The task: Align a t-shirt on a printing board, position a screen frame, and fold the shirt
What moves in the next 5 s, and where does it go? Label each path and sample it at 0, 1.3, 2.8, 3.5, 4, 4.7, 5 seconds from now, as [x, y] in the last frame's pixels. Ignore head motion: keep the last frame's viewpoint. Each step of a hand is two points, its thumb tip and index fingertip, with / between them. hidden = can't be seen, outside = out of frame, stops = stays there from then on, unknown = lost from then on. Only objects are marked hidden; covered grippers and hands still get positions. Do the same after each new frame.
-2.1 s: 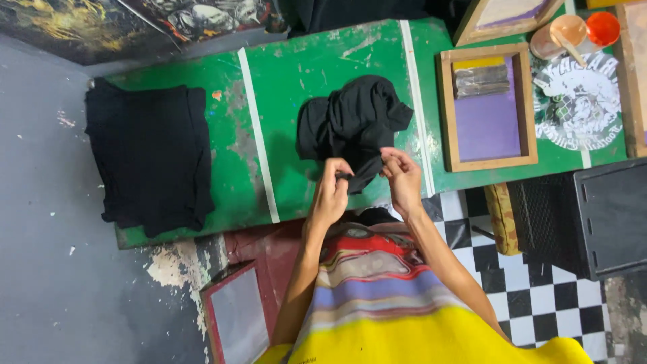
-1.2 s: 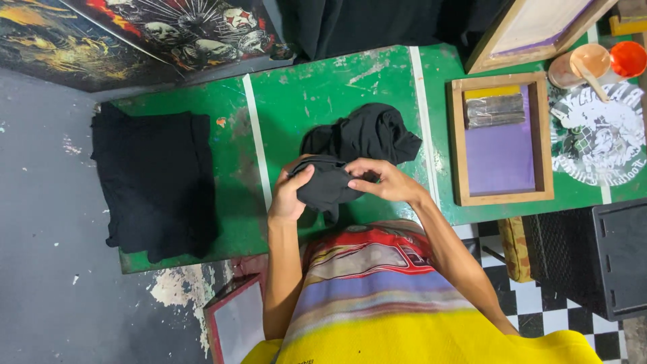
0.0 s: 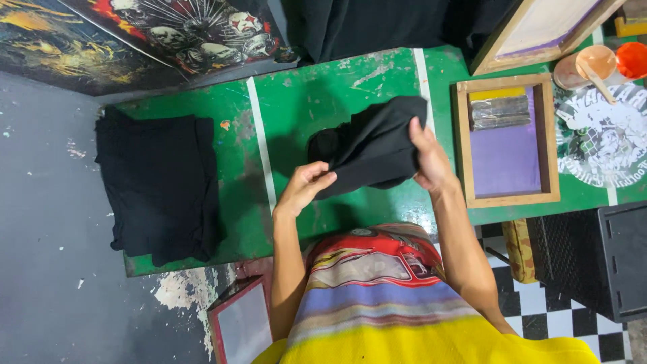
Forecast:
crumpled black t-shirt: [370, 148] [369, 139] [377, 156] [382, 161] [377, 161] [381, 158] [375, 164]
left hand: [334, 176]/[334, 172] [363, 173]/[357, 161] [359, 184]/[352, 188] [347, 180]/[347, 183] [353, 183]/[335, 167] [361, 172]/[356, 167] [356, 173]/[346, 165]
right hand: [412, 119]/[401, 116] [368, 155]/[380, 169] [365, 202]/[363, 183] [394, 168]/[390, 148] [420, 141]/[419, 149] [395, 169]/[404, 134] [390, 131]/[407, 141]

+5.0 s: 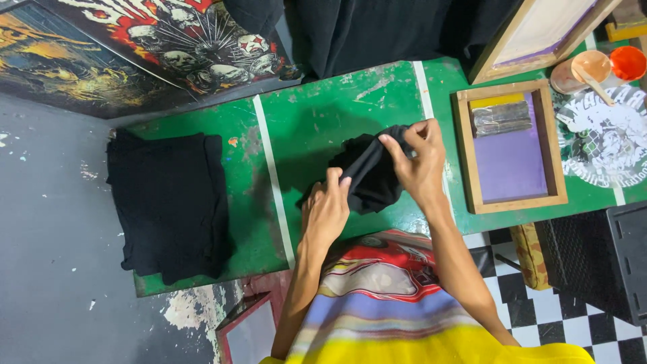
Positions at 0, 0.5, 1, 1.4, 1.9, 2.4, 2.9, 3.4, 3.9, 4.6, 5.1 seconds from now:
crumpled black t-shirt: [370, 172] [373, 183] [365, 155] [371, 152] [369, 158] [368, 158] [367, 164] [373, 161] [375, 162] [368, 162] [378, 156]
left hand: [351, 182]/[342, 175] [360, 187]/[355, 182] [314, 185]/[318, 167] [349, 193]/[343, 184] [323, 190]/[318, 183] [310, 201]/[309, 183] [317, 201]/[318, 197] [337, 191]/[333, 194] [337, 194]/[337, 185] [323, 204]/[312, 189] [361, 201]/[362, 179]
right hand: [383, 139]/[400, 148] [406, 174]/[378, 215] [399, 142]/[383, 143] [357, 180]/[373, 174] [383, 167]/[396, 172] [413, 168]/[427, 162] [407, 185]/[409, 185] [346, 204]/[360, 178] [351, 204]/[360, 175] [379, 178]/[385, 171] [369, 195]/[365, 195]

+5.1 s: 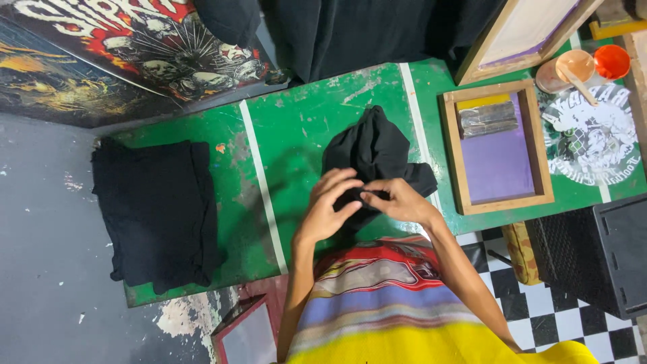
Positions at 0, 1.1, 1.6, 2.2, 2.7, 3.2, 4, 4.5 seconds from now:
crumpled black t-shirt: [372, 158] [374, 162] [377, 159] [374, 147] [375, 146] [367, 156] [361, 169] [358, 167]
left hand: [357, 203]/[356, 182] [319, 186]/[316, 170] [347, 212]/[350, 182] [358, 202]/[366, 186] [377, 206]/[377, 205] [370, 197]/[368, 201] [355, 187]/[358, 176] [338, 215]/[330, 186]
right hand: [364, 197]/[361, 197] [369, 207]/[365, 196] [357, 202]/[358, 196] [387, 174]/[408, 161] [386, 188]/[400, 168] [380, 194]/[384, 160] [373, 203]/[369, 186] [399, 175]/[396, 150]

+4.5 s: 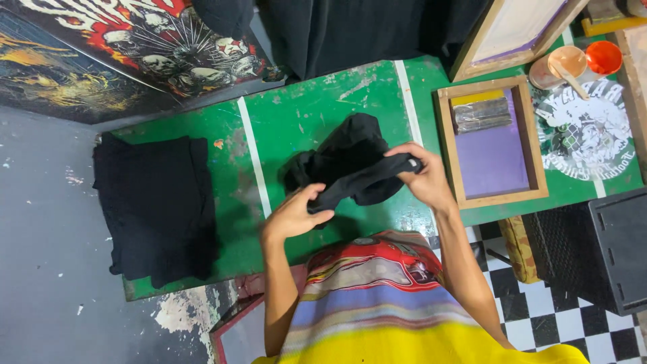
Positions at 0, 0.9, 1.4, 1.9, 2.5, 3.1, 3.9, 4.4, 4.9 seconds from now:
crumpled black t-shirt: [350, 166] [341, 161] [340, 162] [335, 162] [339, 169] [337, 163] [335, 171] stops
left hand: [331, 214]/[323, 186] [334, 179]/[337, 167] [341, 183]/[343, 186] [333, 195]/[335, 192] [317, 193]/[321, 191] [357, 209]/[355, 188] [324, 213]/[321, 202] [346, 216]/[343, 202] [336, 209]/[330, 215]
right hand: [390, 173]/[386, 149] [361, 189]/[358, 187] [356, 185]/[353, 180] [354, 194]/[354, 200] [362, 206]/[370, 212] [357, 199]/[362, 203] [355, 205]/[361, 209] [346, 205]/[349, 207] [364, 193]/[364, 196]

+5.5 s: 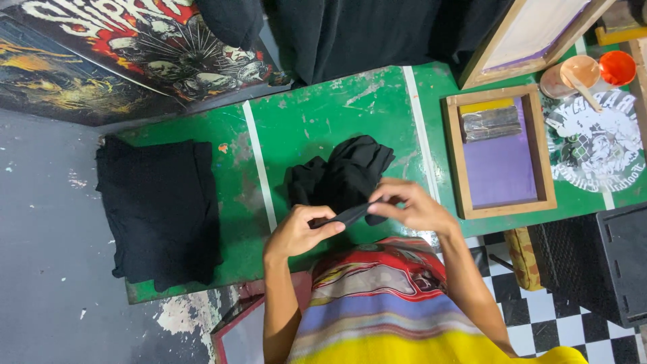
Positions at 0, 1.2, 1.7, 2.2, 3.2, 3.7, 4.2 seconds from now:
crumpled black t-shirt: [342, 182] [345, 184] [347, 183] [346, 183] [356, 185] [341, 184] [348, 190]
left hand: [344, 225]/[335, 230] [338, 224]/[326, 235] [337, 224]/[323, 237] [341, 225]/[331, 237] [345, 231]/[322, 243] [338, 218]/[327, 236] [317, 225]/[307, 243]
right hand: [371, 208]/[368, 204] [385, 198]/[382, 191] [397, 190]/[396, 178] [410, 180]/[409, 179] [436, 148]/[434, 150] [365, 208]/[361, 204] [421, 165]/[419, 164]

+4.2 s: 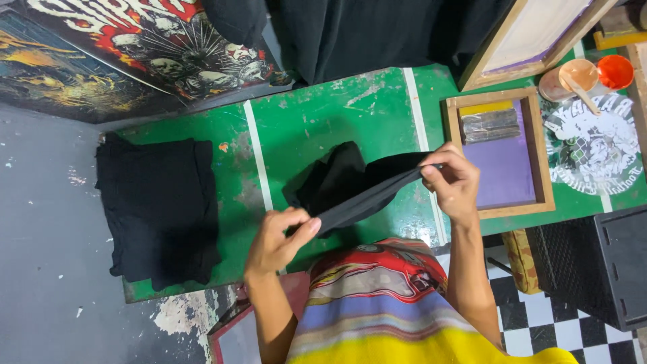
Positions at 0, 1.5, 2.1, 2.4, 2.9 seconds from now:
crumpled black t-shirt: [350, 188] [356, 186] [355, 189] [359, 211] [371, 227]
left hand: [317, 221]/[307, 239] [332, 196]/[336, 188] [312, 204]/[298, 198] [315, 198]/[299, 190] [354, 217]/[346, 206]
right hand: [424, 165]/[422, 165] [454, 146]/[457, 145] [359, 210]/[381, 194] [371, 201]/[388, 201] [375, 205]/[383, 193]

